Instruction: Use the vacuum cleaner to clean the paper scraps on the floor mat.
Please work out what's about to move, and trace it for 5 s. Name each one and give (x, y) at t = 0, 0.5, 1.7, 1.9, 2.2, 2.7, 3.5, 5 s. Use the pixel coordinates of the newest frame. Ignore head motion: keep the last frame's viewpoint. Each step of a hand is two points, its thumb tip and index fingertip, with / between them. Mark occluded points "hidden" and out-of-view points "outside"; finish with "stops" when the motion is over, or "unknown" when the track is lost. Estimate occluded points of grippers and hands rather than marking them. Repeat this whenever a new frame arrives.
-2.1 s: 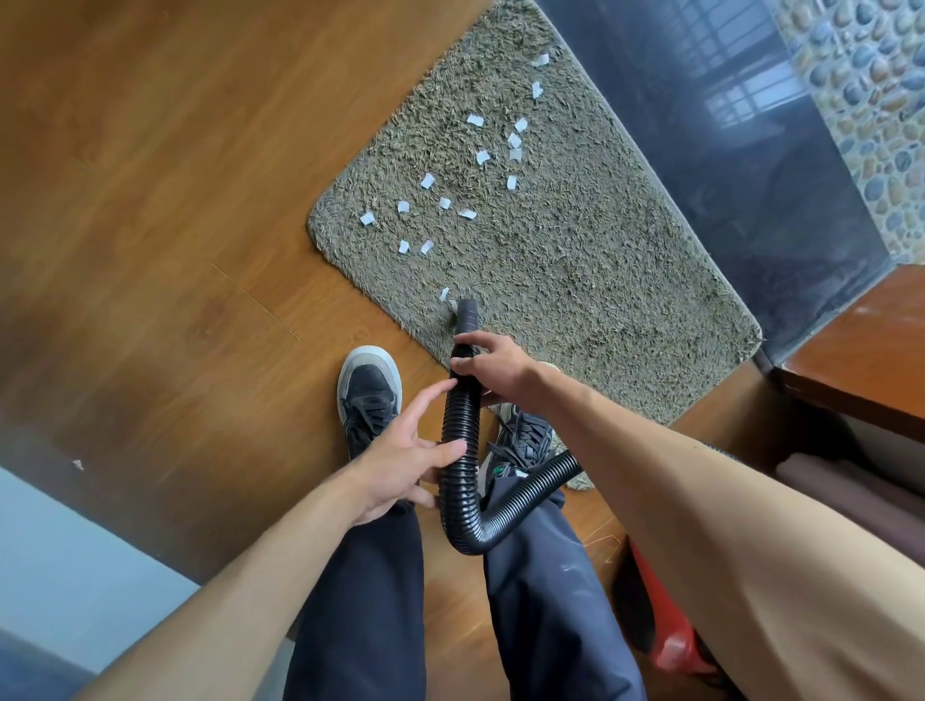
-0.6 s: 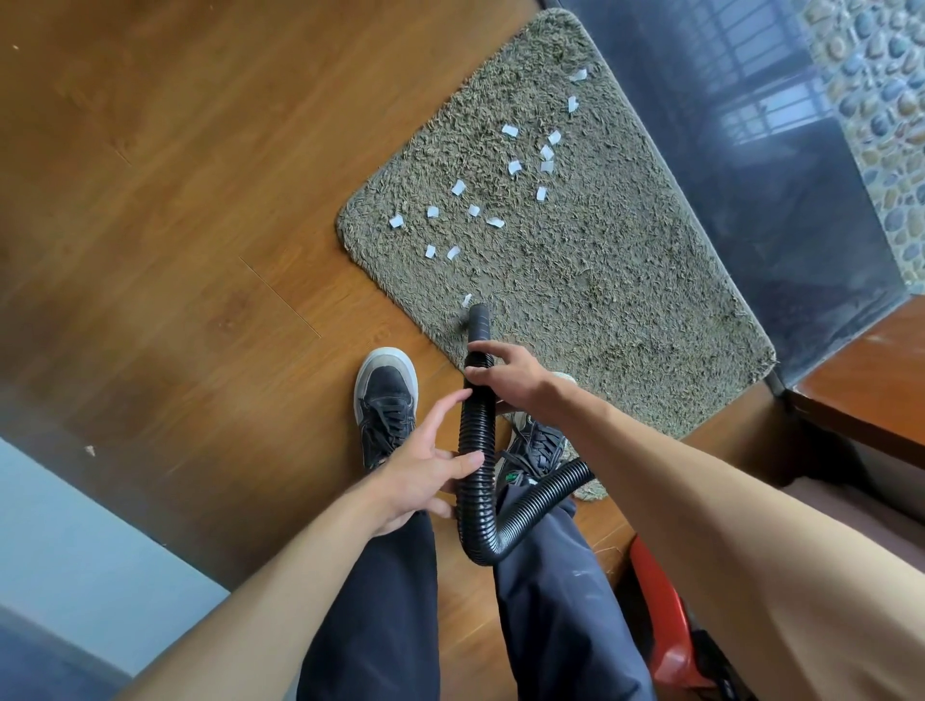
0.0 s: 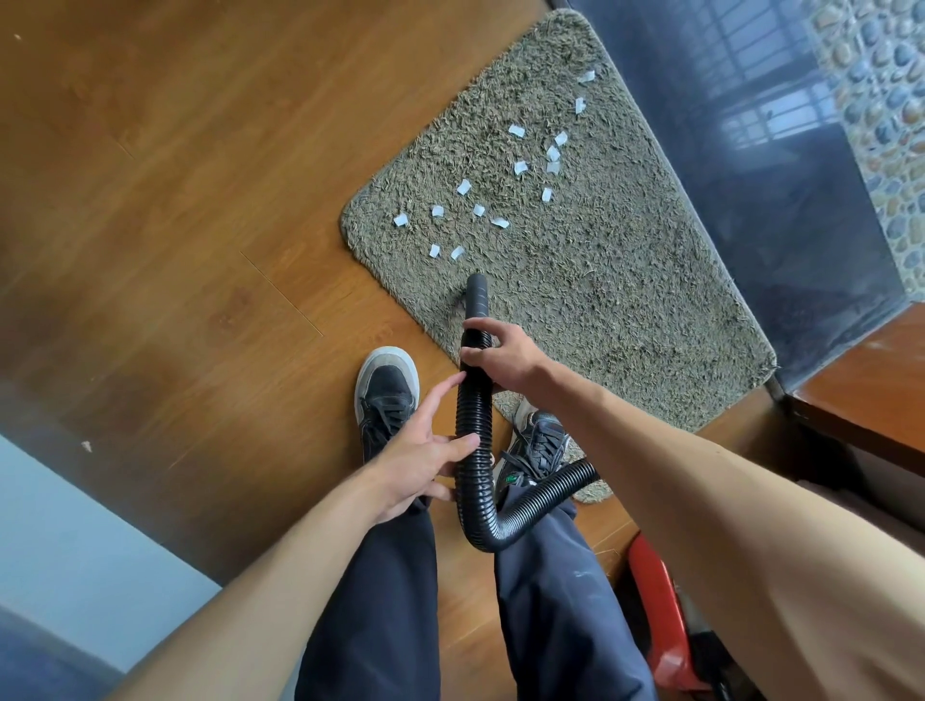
black ribbed vacuum hose: (474, 419) (461, 403) (433, 395) (420, 392) (408, 385) (439, 368) (466, 356) (474, 347)
left hand: (480, 437)/(473, 374) (469, 418)/(455, 356) (443, 418)/(424, 348) (433, 414)/(411, 343) (419, 406)/(394, 337) (447, 387)/(433, 320) (474, 376)/(467, 307) (481, 365)/(472, 297)
right hand: (464, 352)/(463, 323) (446, 333)/(443, 301) (418, 339)/(417, 301) (402, 334)/(403, 296) (381, 328)/(385, 288) (416, 308)/(418, 269) (460, 287)/(457, 254) (465, 279)/(456, 246)

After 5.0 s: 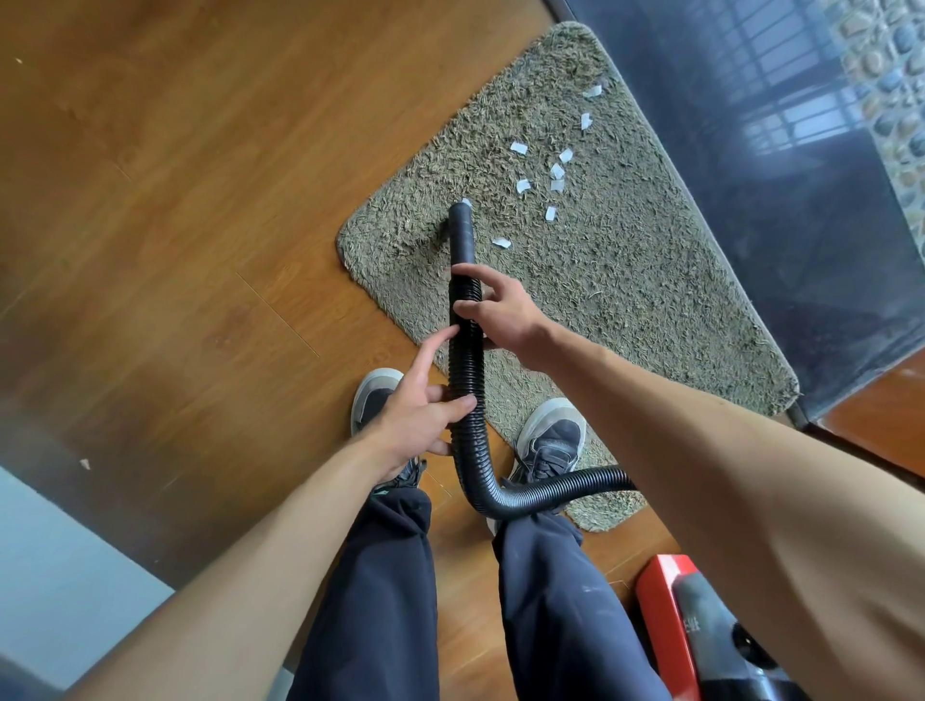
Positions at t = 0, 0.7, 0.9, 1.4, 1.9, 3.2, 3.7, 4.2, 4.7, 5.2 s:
black ribbed vacuum hose: (467, 379) (493, 376) (494, 388) (471, 402) (457, 375) (529, 369) (516, 368) (545, 354) (558, 345) (521, 324)
left hand: (473, 400)/(465, 327) (500, 398)/(499, 321) (501, 410)/(502, 335) (479, 426)/(479, 350) (463, 400)/(455, 326) (535, 392)/(545, 318) (524, 390)/(530, 315) (555, 375)/(563, 299) (570, 365)/(582, 290) (529, 341)/(537, 268)
right hand: (459, 306)/(451, 270) (495, 303)/(492, 265) (498, 317)/(497, 279) (474, 332)/(473, 292) (451, 304)/(448, 265) (544, 305)/(546, 267) (528, 301)/(529, 264) (559, 285)/(558, 248) (572, 278)/(572, 238) (533, 254)/(534, 216)

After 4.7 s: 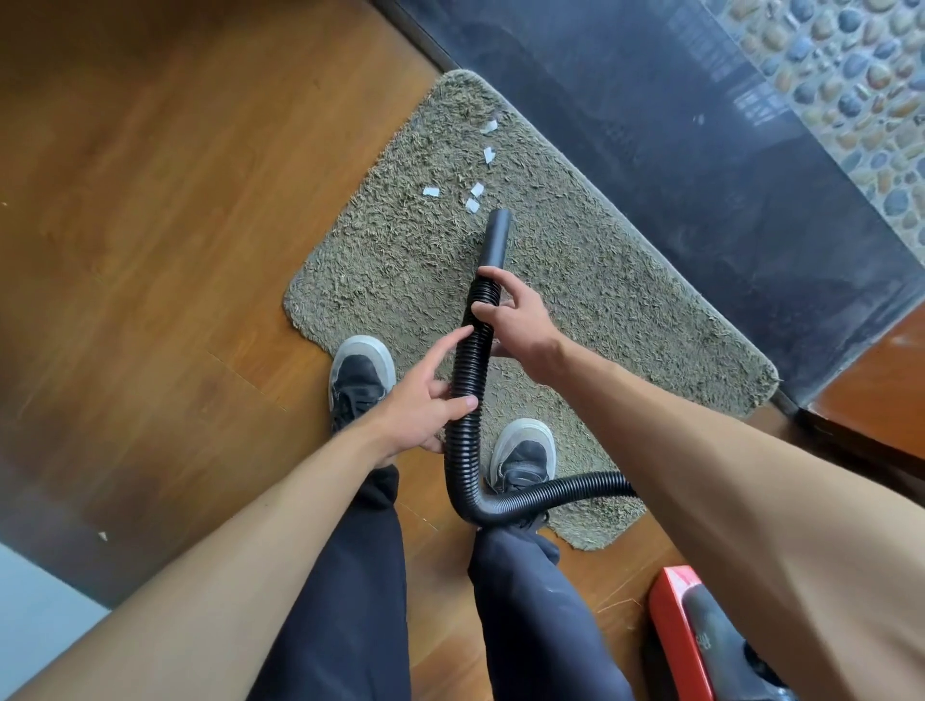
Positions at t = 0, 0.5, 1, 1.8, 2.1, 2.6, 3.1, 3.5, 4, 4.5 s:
black ribbed vacuum hose: (468, 377) (430, 362) (441, 330) (455, 297) (463, 286) (426, 326) (377, 348) (396, 338) (405, 341) (401, 368)
left hand: (474, 397)/(475, 323) (431, 380)/(431, 309) (441, 350)/(438, 278) (453, 314)/(452, 242) (461, 301)/(461, 227) (423, 346)/(425, 273) (378, 369)/(372, 297) (394, 353)/(395, 284) (400, 359)/(405, 287) (394, 387)/(408, 314)
right hand: (477, 310)/(475, 271) (435, 294)/(435, 257) (445, 263)/(447, 228) (456, 227)/(457, 191) (467, 212)/(469, 178) (429, 262)/(433, 229) (376, 281)/(377, 249) (398, 269)/(396, 238) (413, 272)/(418, 240) (418, 302)/(429, 271)

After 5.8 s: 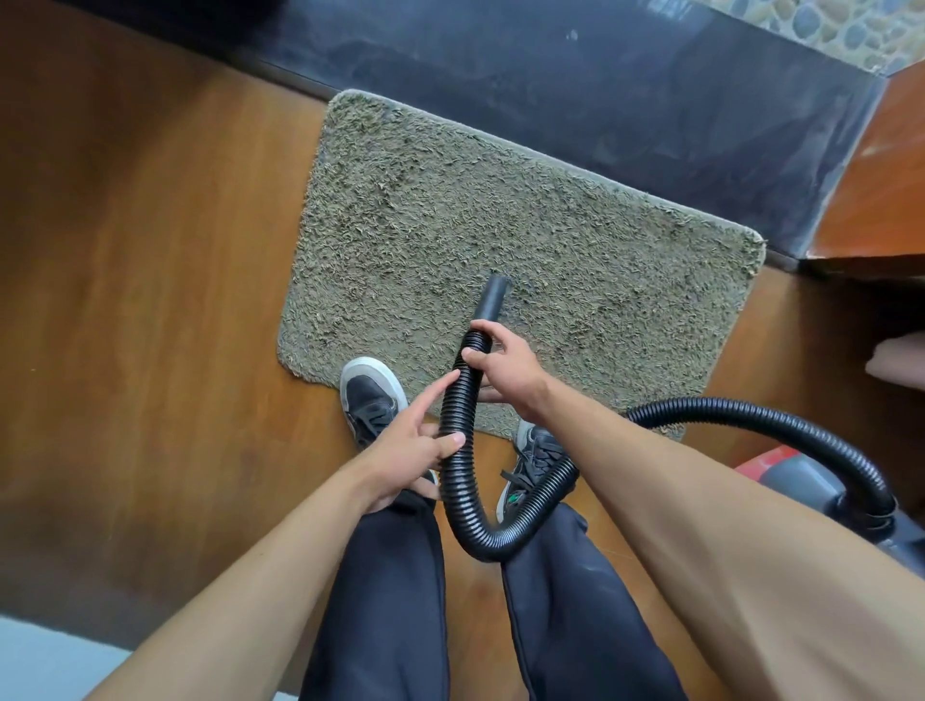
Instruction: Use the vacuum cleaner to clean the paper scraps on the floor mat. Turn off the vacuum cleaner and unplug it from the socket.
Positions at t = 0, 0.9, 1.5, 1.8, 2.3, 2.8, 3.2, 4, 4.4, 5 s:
black ribbed vacuum hose: (458, 419) (529, 428) (764, 471) (919, 615) outside outside outside (666, 639) (653, 639) (674, 655)
left hand: (464, 436)/(465, 371) (537, 451)/(555, 377) (726, 512)/(848, 457) (866, 653)/outside outside outside outside (717, 689)/(735, 679) (710, 690)/(728, 679) (703, 697)/(732, 699)
right hand: (464, 355)/(467, 325) (548, 359)/(555, 326) (797, 389)/(847, 341) outside outside outside outside (859, 641)/(916, 654) (840, 627)/(907, 638) (753, 686)/(764, 670)

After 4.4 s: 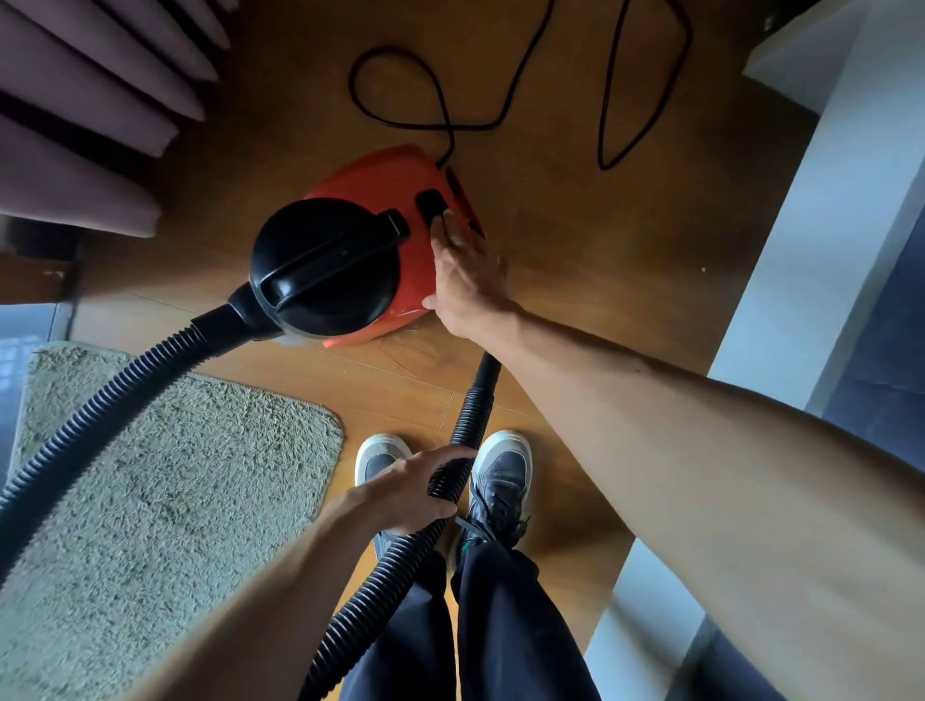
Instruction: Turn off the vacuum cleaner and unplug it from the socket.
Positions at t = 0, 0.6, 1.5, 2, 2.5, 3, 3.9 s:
black ribbed vacuum hose: (431, 520) (442, 504) (438, 483) (431, 453) (419, 542) (714, 409) (714, 409)
left hand: (453, 503)/(476, 444) (457, 514)/(487, 454) (411, 531)/(448, 479) (402, 493)/(437, 454) (409, 509)/(434, 455) (346, 551)/(312, 287) unknown
right hand: (429, 296)/(442, 212) (477, 423)/(493, 373) (462, 446)/(489, 409) (461, 431)/(487, 399) (483, 442)/(503, 406) (696, 522)/(737, 346) unknown

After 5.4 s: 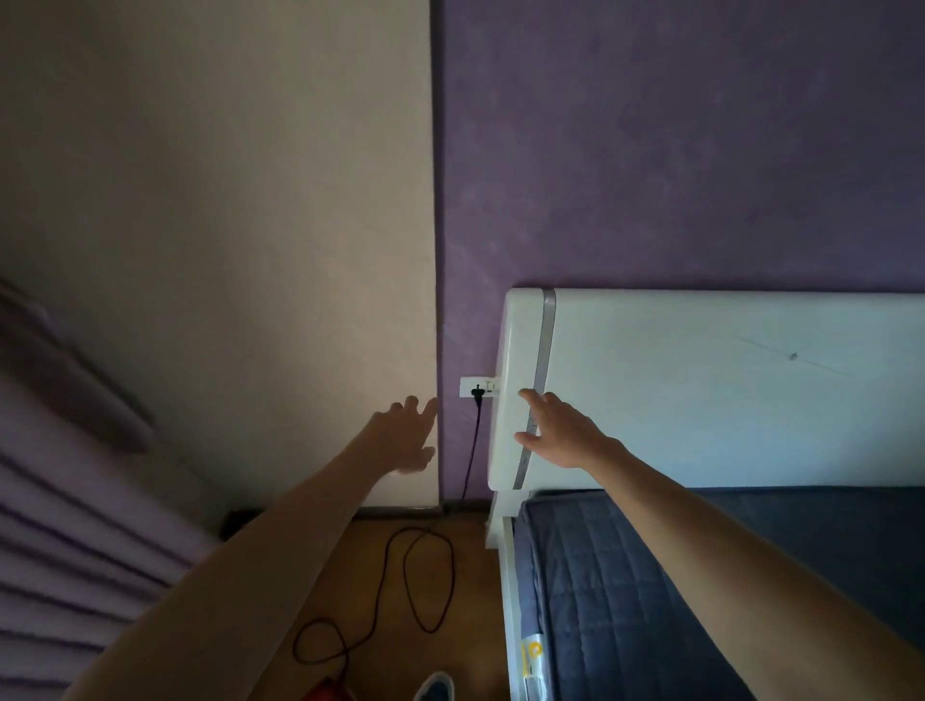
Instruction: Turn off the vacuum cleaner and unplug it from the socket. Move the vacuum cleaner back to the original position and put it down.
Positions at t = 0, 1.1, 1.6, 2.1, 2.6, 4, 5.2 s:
black power cord with plug: (465, 484) (478, 468) (470, 468) (469, 482) (471, 516) (172, 415) outside
left hand: (434, 445)/(433, 398) (474, 491)/(474, 491) (465, 492)/(463, 501) (462, 522)/(456, 533) (466, 560)/(468, 570) (194, 461)/(199, 469) outside

